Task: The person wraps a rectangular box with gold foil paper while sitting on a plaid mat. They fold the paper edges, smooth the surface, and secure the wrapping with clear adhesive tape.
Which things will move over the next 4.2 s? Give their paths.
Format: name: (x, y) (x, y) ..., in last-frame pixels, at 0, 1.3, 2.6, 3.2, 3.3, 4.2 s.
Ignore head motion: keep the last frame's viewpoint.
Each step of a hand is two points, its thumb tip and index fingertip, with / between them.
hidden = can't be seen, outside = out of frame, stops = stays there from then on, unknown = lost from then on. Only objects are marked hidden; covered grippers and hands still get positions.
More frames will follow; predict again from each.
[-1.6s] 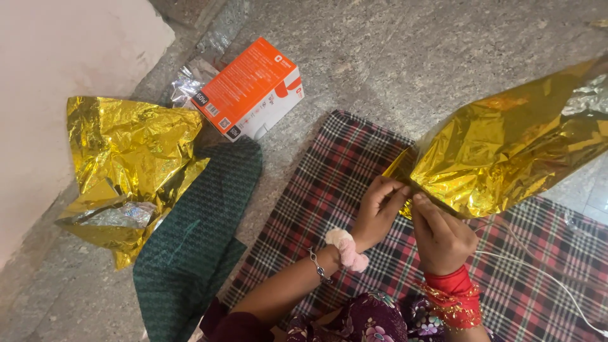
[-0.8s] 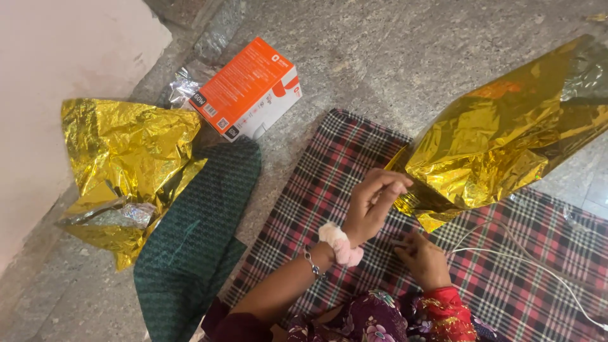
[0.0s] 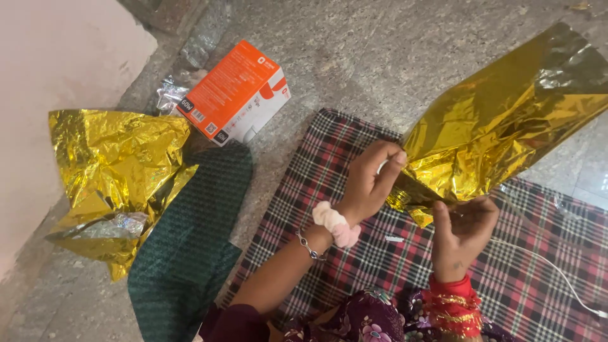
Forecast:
box wrapped in gold foil: (470, 143) (456, 133) (461, 127) (459, 120) (460, 120) (455, 121)
left hand: (402, 157)/(402, 157) (409, 193)/(409, 190) (427, 199)/(425, 194) (491, 176)/(480, 180) (498, 179)/(487, 181) (448, 218)/(445, 209)
right hand: (439, 206)/(470, 199) (478, 162)/(485, 160) (473, 167)/(491, 169) (482, 167)/(489, 160) (486, 167)/(491, 161) (471, 165)/(486, 160)

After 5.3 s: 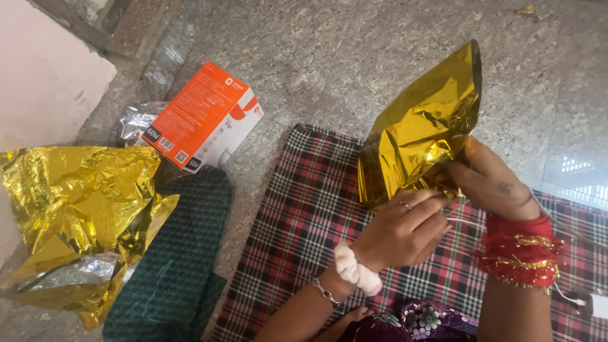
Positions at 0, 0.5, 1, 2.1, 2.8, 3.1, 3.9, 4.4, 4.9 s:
box wrapped in gold foil: (418, 138) (428, 132) (435, 124) (427, 125) (423, 128) (425, 128) (424, 130) (422, 136) (421, 136)
left hand: (446, 233)/(440, 224) (439, 211)/(437, 206) (441, 218)/(434, 211) (438, 208)/(429, 195) (435, 213)/(424, 200) (433, 215)/(424, 206) (425, 209)/(419, 202) (404, 202)/(402, 198) (426, 201)/(419, 201)
right hand: (446, 165)/(428, 151) (495, 157)/(493, 122) (446, 182)/(480, 147) (436, 168)/(468, 134) (431, 177)/(469, 131) (441, 183)/(476, 135) (476, 186)/(477, 170) (430, 212)/(424, 186) (435, 211)/(427, 193)

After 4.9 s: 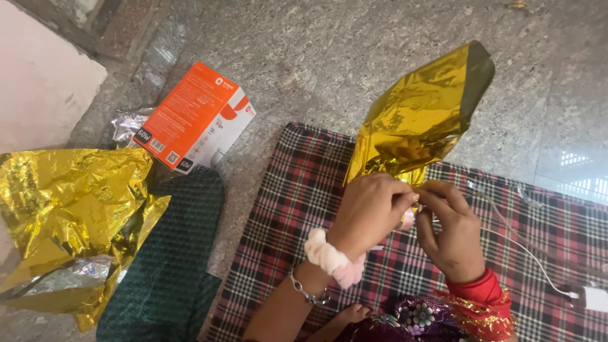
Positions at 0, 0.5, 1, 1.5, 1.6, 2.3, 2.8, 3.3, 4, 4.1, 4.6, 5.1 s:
box wrapped in gold foil: (410, 133) (414, 134) (415, 134) (406, 135) (407, 138) (414, 132) (414, 134) (417, 135) (416, 139) (417, 140) stops
small roll of clear tape: (408, 219) (400, 212) (404, 214) (389, 222) (389, 226) (397, 213) (399, 216) hidden hidden hidden hidden hidden
left hand: (417, 197)/(409, 198) (417, 196)/(412, 192) (415, 196)/(408, 188) (399, 221)/(400, 211) (400, 223)/(402, 215) (408, 194)/(405, 189) (396, 178)/(387, 151) (422, 194)/(400, 173) (400, 207)/(396, 219) (398, 208)/(394, 221) (395, 203)/(396, 200) (398, 203)/(400, 200)
right hand: (426, 207)/(417, 190) (431, 209)/(421, 186) (437, 209)/(435, 165) (420, 209)/(407, 186) (421, 211)/(408, 188) (435, 198)/(416, 185) (425, 200)/(411, 184) (422, 190)/(422, 188) (421, 189)/(419, 185) (422, 189)/(420, 184) (429, 199)/(439, 189) (384, 249)/(382, 243)

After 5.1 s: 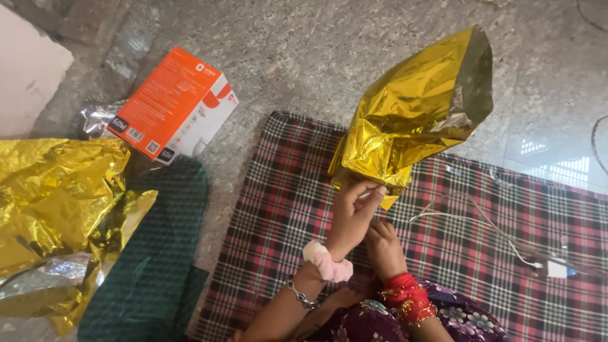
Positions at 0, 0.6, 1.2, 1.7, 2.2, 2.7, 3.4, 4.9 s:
left hand: (382, 191)/(384, 189) (382, 191)/(384, 187) (382, 195)/(385, 191) (383, 198)/(385, 192) (383, 199)/(385, 192) (381, 198)/(383, 192) (379, 198)/(382, 193) (372, 175)/(372, 170)
right hand: (367, 237)/(365, 231) (385, 220)/(383, 214) (423, 228)/(416, 220) (404, 213)/(402, 199) (397, 201)/(402, 194) (391, 197)/(399, 194) (393, 198)/(398, 195) (393, 205)/(404, 182)

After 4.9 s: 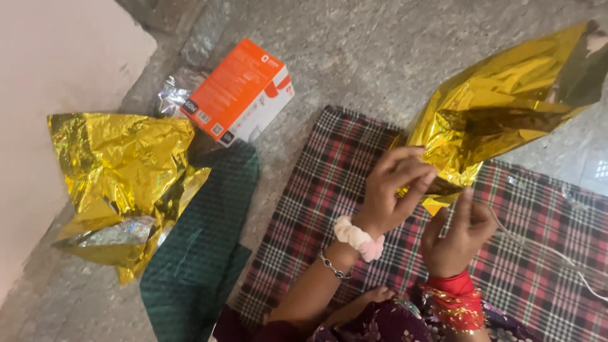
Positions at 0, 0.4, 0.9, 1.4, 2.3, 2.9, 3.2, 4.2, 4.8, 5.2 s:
box wrapped in gold foil: (470, 128) (469, 123) (479, 130) (470, 121) (461, 126) (479, 128) (475, 122) (473, 122) (472, 112) (472, 112)
left hand: (432, 175)/(432, 170) (438, 180)/(441, 170) (387, 156)/(388, 154) (437, 169)/(438, 161) (431, 173)/(434, 168) (425, 161)/(431, 160) (431, 163)/(434, 162) (435, 173)/(436, 171) (374, 185)/(373, 183) (376, 186)/(373, 183)
right hand: (445, 210)/(463, 188) (420, 210)/(437, 191) (465, 178)/(508, 166) (464, 154)/(504, 147) (462, 163)/(482, 136) (474, 158)/(528, 158) (511, 134)/(563, 126) (539, 164)/(575, 166) (383, 201)/(390, 187) (384, 204)/(387, 190)

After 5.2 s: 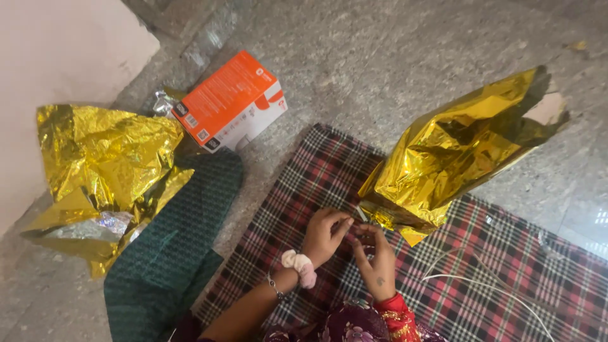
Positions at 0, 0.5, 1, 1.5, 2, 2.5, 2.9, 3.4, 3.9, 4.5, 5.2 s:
box wrapped in gold foil: (442, 161) (442, 161) (442, 161) (455, 185) (451, 170) (447, 174) (440, 177) (442, 172) (435, 198) (443, 164) (448, 164)
left hand: (351, 223)/(348, 219) (345, 233)/(347, 213) (349, 221)/(349, 192) (419, 197)/(403, 159) (414, 189)/(404, 170) (411, 188)/(403, 181) (420, 185)/(404, 170) (417, 188)/(403, 165) (409, 191)/(401, 169) (404, 183)/(408, 171) (407, 187)/(409, 176)
right hand: (357, 242)/(362, 228) (356, 249)/(362, 234) (381, 250)/(384, 240) (430, 244)/(468, 249) (430, 199)/(466, 200) (459, 188)/(501, 193) (481, 132)/(540, 97) (495, 113)/(514, 78) (423, 161)/(405, 146) (441, 210)/(464, 206) (427, 189)/(454, 186)

